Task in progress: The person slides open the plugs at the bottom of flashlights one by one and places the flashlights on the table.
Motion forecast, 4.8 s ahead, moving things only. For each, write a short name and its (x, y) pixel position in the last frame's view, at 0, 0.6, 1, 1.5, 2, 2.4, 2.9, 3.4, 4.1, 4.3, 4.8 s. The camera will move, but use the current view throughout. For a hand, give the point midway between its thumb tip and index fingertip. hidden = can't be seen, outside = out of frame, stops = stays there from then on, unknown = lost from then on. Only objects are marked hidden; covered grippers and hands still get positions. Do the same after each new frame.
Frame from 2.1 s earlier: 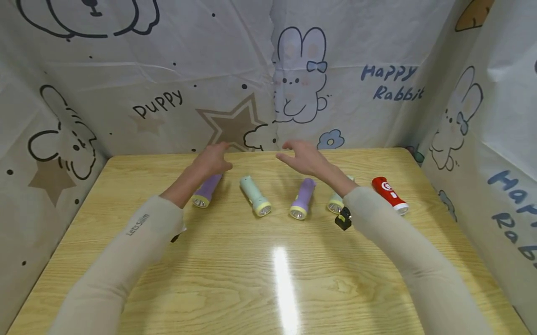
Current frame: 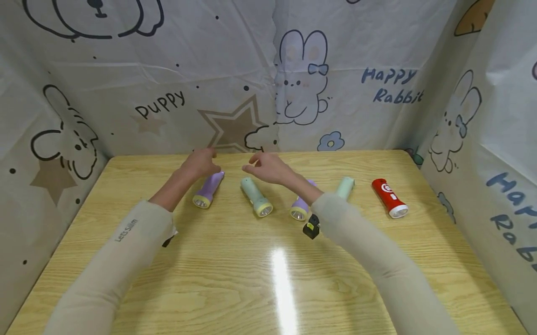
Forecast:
left hand: (214, 162) (212, 164) (210, 167) (207, 167) (207, 169) (206, 169) (205, 171) stops
right hand: (242, 165) (233, 168) (229, 170) (223, 173) (220, 179) (218, 179) (215, 182) (214, 183) (213, 184) stops

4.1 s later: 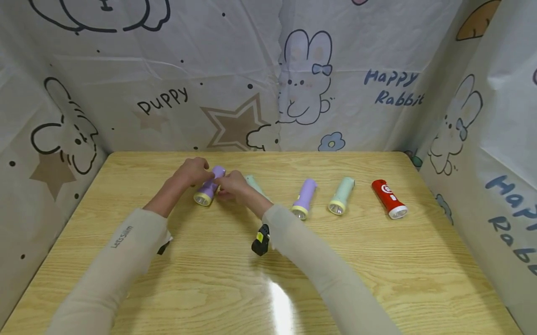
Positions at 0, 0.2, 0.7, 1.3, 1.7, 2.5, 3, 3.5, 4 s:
purple flashlight with yellow rim: (210, 186) (210, 186) (210, 185) (210, 186) (209, 186) (210, 182) (211, 180) (214, 178) (217, 178)
right hand: (214, 181) (213, 182) (213, 184) (213, 183) (212, 184) (212, 178) (213, 178) (217, 173) (220, 170)

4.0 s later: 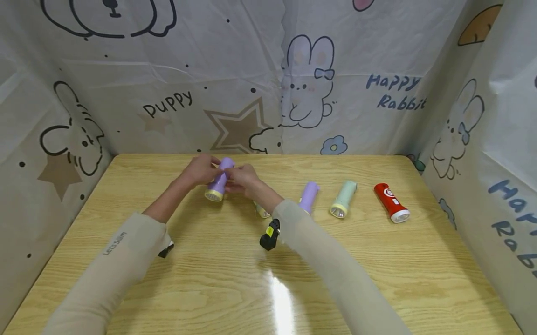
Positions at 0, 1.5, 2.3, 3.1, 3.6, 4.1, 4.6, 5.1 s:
purple flashlight with yellow rim: (220, 180) (226, 174) (228, 171) stops
right hand: (223, 173) (227, 165) (226, 162) stops

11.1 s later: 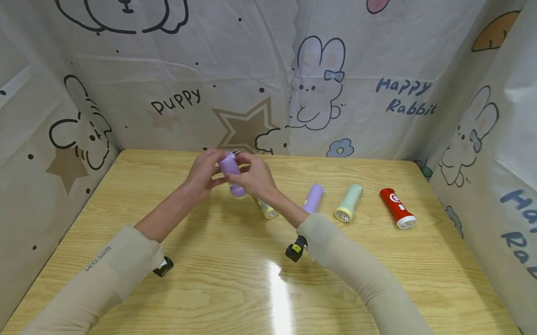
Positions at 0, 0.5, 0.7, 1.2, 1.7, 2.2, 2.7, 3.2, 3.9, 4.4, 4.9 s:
left hand: (224, 156) (223, 156) (223, 155) (218, 153) (224, 164) (226, 165) (229, 168) stops

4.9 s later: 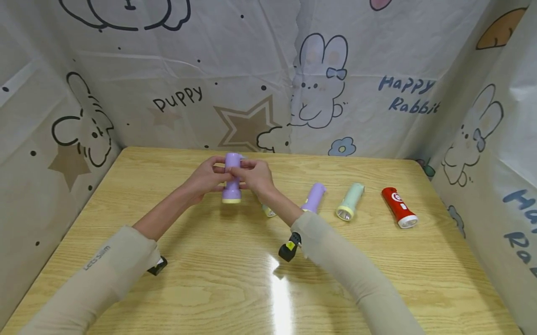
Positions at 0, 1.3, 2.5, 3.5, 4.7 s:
purple flashlight with yellow rim: (232, 178) (227, 181) (222, 186) (219, 190) (217, 192)
left hand: (228, 169) (223, 172) (219, 177) (216, 182) (214, 184)
right hand: (229, 167) (226, 172) (223, 175) (219, 181) (217, 183)

